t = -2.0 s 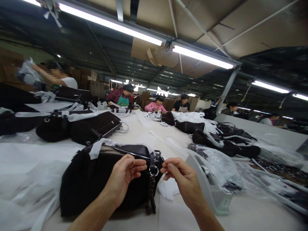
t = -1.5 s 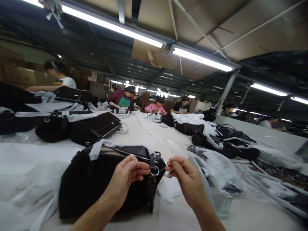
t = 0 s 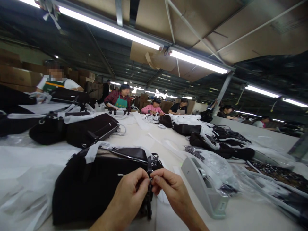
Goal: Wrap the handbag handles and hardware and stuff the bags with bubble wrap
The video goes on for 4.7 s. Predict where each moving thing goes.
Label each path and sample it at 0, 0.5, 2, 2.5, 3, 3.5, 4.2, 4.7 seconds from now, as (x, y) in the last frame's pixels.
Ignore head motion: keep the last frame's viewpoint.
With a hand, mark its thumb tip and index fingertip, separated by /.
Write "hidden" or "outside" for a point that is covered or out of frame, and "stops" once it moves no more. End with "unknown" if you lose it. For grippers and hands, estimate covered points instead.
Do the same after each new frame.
leopard-print bear charm with key ring: (149, 198) (148, 200) (147, 201) (147, 200) (146, 202) stops
right hand: (153, 176)/(150, 179) (151, 179)/(147, 183) (152, 181)/(149, 188) (151, 179)/(149, 185) (151, 181)/(149, 189) (149, 180)/(148, 178) (150, 180)/(148, 187) (150, 181)/(149, 188)

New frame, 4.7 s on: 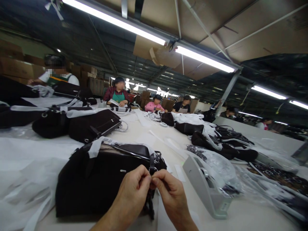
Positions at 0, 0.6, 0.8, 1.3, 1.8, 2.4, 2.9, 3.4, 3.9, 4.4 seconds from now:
leopard-print bear charm with key ring: (150, 201) (150, 191) (151, 191) (146, 188) (152, 196) (152, 213) (153, 209) (151, 207) (153, 207) (154, 208)
white wrapping sheet: (164, 219) (164, 219) (164, 219) (164, 219) (164, 219) (164, 219) outside (174, 215) (154, 209) (149, 208)
left hand: (149, 176)/(148, 186) (139, 169)/(144, 168) (131, 170)/(139, 161) (139, 189)/(144, 178) (148, 189)/(153, 177) (158, 201)/(154, 198) (160, 210)/(159, 208) (155, 204)/(155, 202) unknown
right hand: (153, 178)/(152, 185) (166, 170)/(165, 180) (158, 191)/(155, 197) (150, 195)/(151, 192) (155, 201)/(154, 200) outside/(199, 209) (183, 216)/(173, 208) (172, 198)/(164, 198) (162, 186)/(143, 199) (155, 194)/(150, 180)

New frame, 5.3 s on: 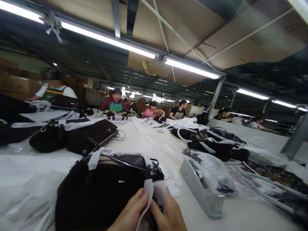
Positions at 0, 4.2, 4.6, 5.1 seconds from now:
leopard-print bear charm with key ring: (153, 221) hidden (141, 223) (146, 215)
white wrapping sheet: (153, 202) (140, 210) (142, 204) (143, 203)
left hand: (150, 190)/(154, 191) (150, 195)/(152, 197) (151, 190)/(151, 195) (148, 188)/(149, 193)
right hand: (149, 198)/(151, 187) (158, 194)/(157, 191) (150, 183)/(151, 195) (143, 187)/(150, 194)

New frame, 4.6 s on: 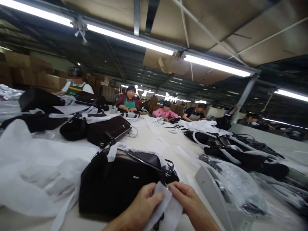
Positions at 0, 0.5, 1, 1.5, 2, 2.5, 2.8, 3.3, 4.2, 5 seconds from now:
leopard-print bear charm with key ring: (157, 223) (162, 217) (164, 214) (163, 215) (163, 216) (159, 217) (158, 217) (157, 216) hidden hidden
white wrapping sheet: (165, 207) (163, 206) (164, 203) (165, 207) (164, 202) (165, 198) (166, 201) (165, 206) (167, 206) (159, 202)
left hand: (168, 193)/(167, 196) (166, 190)/(165, 195) (163, 184)/(163, 188) (168, 191)/(167, 194) (161, 190)/(160, 192) (159, 189)/(160, 184) (160, 187)/(160, 174) (163, 184)/(158, 179) (164, 189)/(163, 192) (166, 183)/(165, 191)
right hand: (167, 184)/(166, 196) (159, 188)/(166, 195) (166, 194)/(160, 192) (163, 200)/(167, 203) (166, 197)/(163, 202) (163, 201)/(168, 211) (165, 198)/(163, 185) (164, 201)/(159, 190) (166, 200)/(163, 190) (171, 206)/(161, 188)

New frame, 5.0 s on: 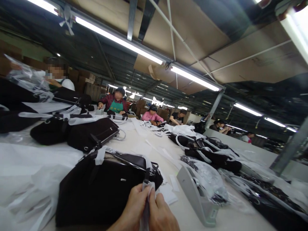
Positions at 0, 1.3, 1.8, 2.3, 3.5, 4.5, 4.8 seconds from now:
white wrapping sheet: (147, 204) hidden (143, 213) (144, 215) (146, 217) (143, 218) (142, 216)
right hand: (158, 206)/(149, 191) (207, 185)/(209, 188) (214, 215)/(226, 227) unknown

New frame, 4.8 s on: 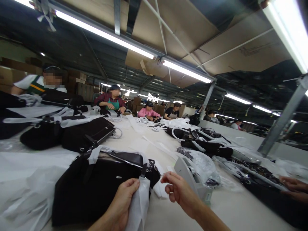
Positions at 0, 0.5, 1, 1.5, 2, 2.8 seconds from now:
white wrapping sheet: (139, 205) (139, 201) (138, 197) (139, 207) (136, 222) (142, 207)
left hand: (144, 180)/(141, 185) (102, 151)/(104, 149) (143, 180)/(138, 185) (143, 180)/(143, 184) (133, 219)/(141, 223) (139, 227)/(140, 220)

